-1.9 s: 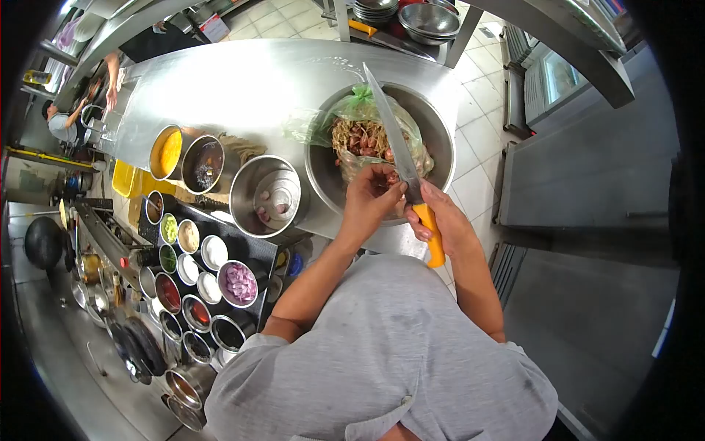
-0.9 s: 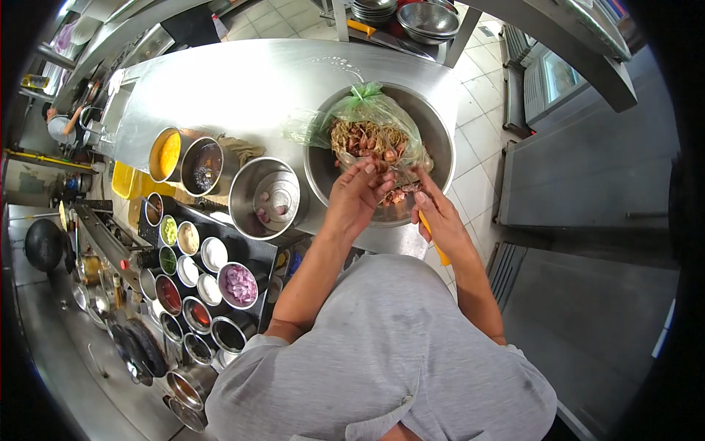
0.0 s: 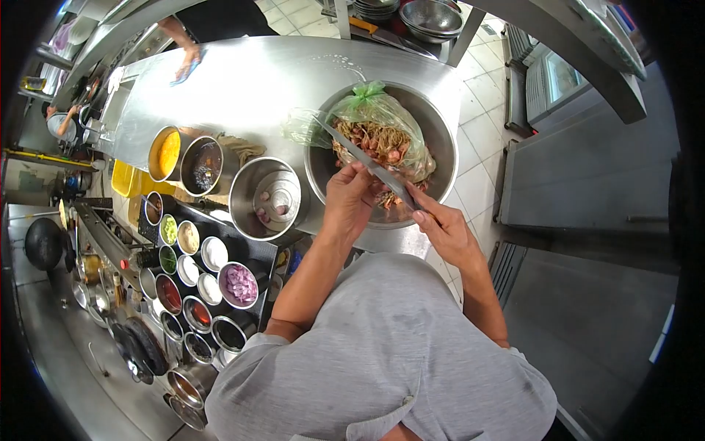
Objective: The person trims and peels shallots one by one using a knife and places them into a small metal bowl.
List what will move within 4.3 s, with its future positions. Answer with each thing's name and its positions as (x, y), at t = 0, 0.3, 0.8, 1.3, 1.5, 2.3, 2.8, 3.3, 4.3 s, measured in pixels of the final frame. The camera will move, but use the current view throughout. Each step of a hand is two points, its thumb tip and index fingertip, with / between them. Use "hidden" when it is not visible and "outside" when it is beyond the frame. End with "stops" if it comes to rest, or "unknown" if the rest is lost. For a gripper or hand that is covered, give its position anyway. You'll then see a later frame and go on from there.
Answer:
long knife with orange handle: (394, 184) (395, 183) (395, 180) (402, 186) (402, 177) (418, 182) (417, 192) (384, 193) (400, 197)
small purple shallot: (362, 169) (375, 175) (388, 181) (392, 184) (390, 183) (386, 190) (388, 184) (381, 183) (390, 186)
left hand: (370, 168)/(373, 159) (378, 173)/(380, 168) (390, 180)/(390, 175) (394, 189)/(390, 174) (392, 188)/(390, 175) (383, 191)/(384, 180) (383, 187)/(386, 175) stops
right hand: (415, 212)/(412, 189) (416, 211)/(412, 193) (411, 202)/(403, 180) (414, 195)/(400, 178) (419, 196)/(401, 182) (434, 197)/(418, 184) (426, 201)/(419, 196) (404, 222)/(401, 188) (417, 213)/(403, 179)

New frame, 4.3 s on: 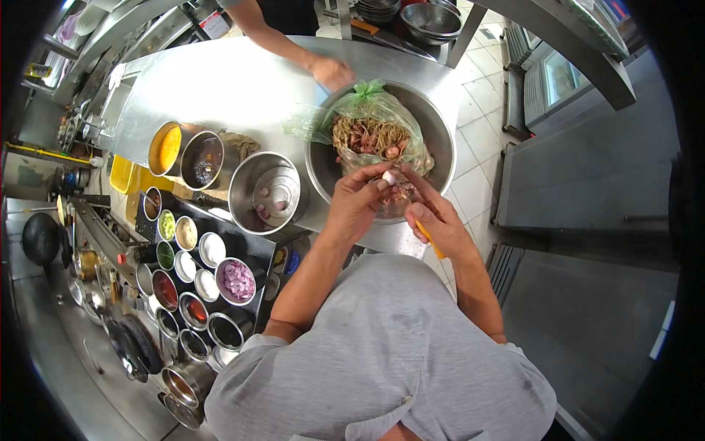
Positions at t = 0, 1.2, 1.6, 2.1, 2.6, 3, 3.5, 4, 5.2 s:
long knife with orange handle: (400, 187) (399, 186) (401, 171) (405, 167) (407, 165) (409, 165) (403, 168) (402, 173) (401, 177)
small purple shallot: (390, 178) (389, 180) (390, 179) (388, 180) (384, 180) (382, 176) (381, 172) (379, 170) (372, 165)
left hand: (383, 181)/(386, 165) (382, 180)/(386, 168) (385, 180)/(390, 166) (389, 183)/(389, 166) (384, 184)/(385, 167) (381, 180)/(384, 166) (379, 172)/(378, 160) (376, 170)/(372, 159) (374, 170)/(375, 153)
right hand: (417, 203)/(404, 171) (416, 206)/(400, 175) (424, 194)/(400, 180) (427, 190)/(400, 184) (427, 186)/(401, 181) (429, 184)/(403, 181) (422, 193)/(405, 170) (412, 190)/(407, 164) (412, 186)/(411, 167)

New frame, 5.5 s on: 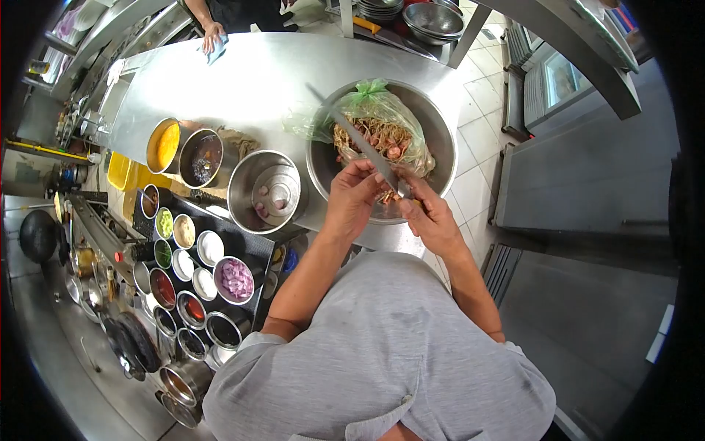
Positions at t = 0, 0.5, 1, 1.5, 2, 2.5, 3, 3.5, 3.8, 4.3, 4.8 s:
long knife with orange handle: (388, 175) (389, 176) (417, 163) (429, 163) (423, 168) (413, 175) (397, 186) (394, 187) (399, 192) (394, 195) (420, 153)
small purple shallot: (372, 169) (377, 176) (337, 161) (292, 184) (263, 200) stops
small purple shallot: hidden hidden hidden hidden hidden (359, 147) (353, 164) (356, 163) (353, 161) (342, 156) (362, 149)
left hand: (377, 176)/(378, 163) (379, 180)/(379, 168) (334, 164)/(335, 151) (294, 171)/(287, 164) (374, 157)/(363, 148) (364, 148)/(360, 142) (359, 167)/(350, 162) (364, 167)/(357, 162) (362, 165)/(356, 159) (353, 159)/(347, 150) (364, 157)/(362, 140)
right hand: (403, 201)/(400, 172) (401, 205)/(398, 176) (433, 182)/(414, 170) (433, 179)/(426, 190) (421, 193)/(417, 195) (415, 191)/(413, 171) (409, 207)/(406, 175) (405, 205)/(406, 199) (412, 212)/(414, 207) (398, 203)/(399, 200) (434, 165)/(414, 186)

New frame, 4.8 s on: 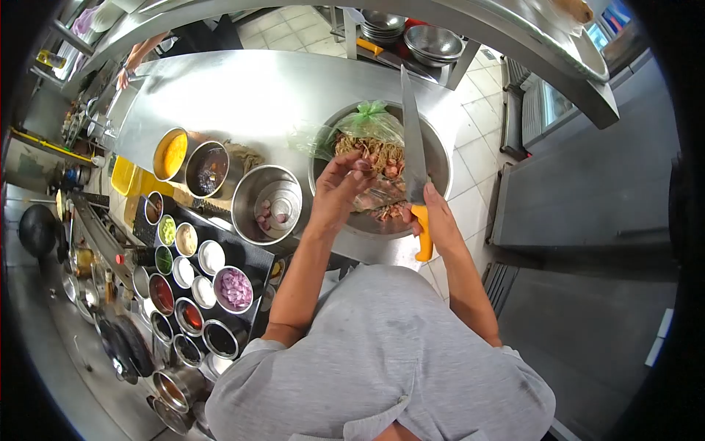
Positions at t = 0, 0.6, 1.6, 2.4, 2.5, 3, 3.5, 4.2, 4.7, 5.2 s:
long knife with orange handle: (415, 171) (386, 196) (394, 198) (400, 194) (400, 186) (411, 197) (392, 196) (390, 193) (408, 180) (406, 182)
small purple shallot: (361, 166) (363, 186) (373, 189) (392, 194) (387, 189) (373, 188) (374, 190) (380, 196) (385, 195) (383, 188)
left hand: (363, 173)/(362, 158) (369, 182)/(366, 175) (384, 191)/(385, 184) (390, 201)/(383, 185) (388, 197)/(384, 182) (371, 187)/(375, 173) (380, 195)/(382, 175) (383, 202)/(387, 184) (378, 200)/(385, 180) (379, 193)/(384, 179)
right hand: (428, 182)/(410, 202) (402, 220)/(402, 200) (411, 222)/(407, 201) (408, 199)/(397, 185) (413, 200)/(398, 189) (416, 200)/(408, 194) (404, 221)/(402, 190) (406, 221)/(400, 192) (422, 204)/(405, 187) (420, 202)/(406, 184)

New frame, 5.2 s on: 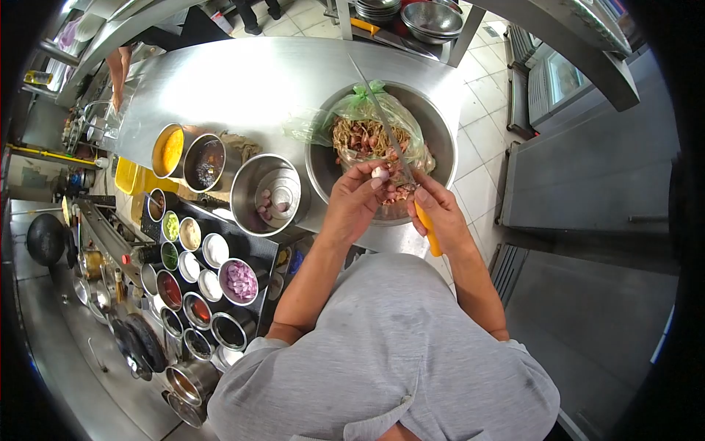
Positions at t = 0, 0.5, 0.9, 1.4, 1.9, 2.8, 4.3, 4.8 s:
long knife with orange handle: (404, 166) (378, 180) (378, 181) (384, 175) (396, 168) (423, 161) (377, 180) (402, 168)
right hand: (420, 188)/(406, 169) (399, 209)/(398, 170) (400, 211)/(397, 173) (404, 206)/(396, 177) (418, 195)/(396, 177) (434, 180)/(421, 161) (397, 208)/(392, 178) (418, 191)/(401, 171)

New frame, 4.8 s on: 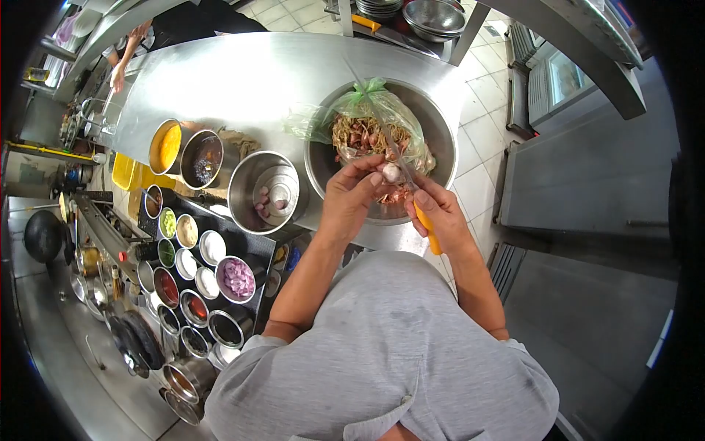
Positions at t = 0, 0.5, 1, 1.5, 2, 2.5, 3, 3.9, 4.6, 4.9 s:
long knife with orange handle: (403, 168) (405, 163) (409, 164) (414, 173) (388, 182) (400, 177) (413, 169) (419, 160) (422, 159) (404, 171)
small purple shallot: (390, 172) (383, 175) (372, 171) (368, 167) (366, 172) (380, 178) (370, 174) hidden (277, 196) (277, 196)
left hand: (378, 176)/(381, 159) (385, 182)/(385, 160) (366, 172)/(372, 157) (362, 168)/(367, 156) (375, 178)/(370, 157) (381, 185)/(373, 161) (364, 173)/(371, 155) (279, 171)/(279, 168) (366, 143)/(361, 133) (357, 144)/(354, 132)
right hand: (420, 192)/(402, 171) (421, 185)/(404, 166) (423, 185)/(407, 166) (423, 184)/(413, 173) (403, 206)/(397, 174) (412, 193)/(401, 169) (423, 187)/(412, 169) (431, 178)/(420, 169) (436, 176)/(425, 168) (415, 180)/(406, 182)

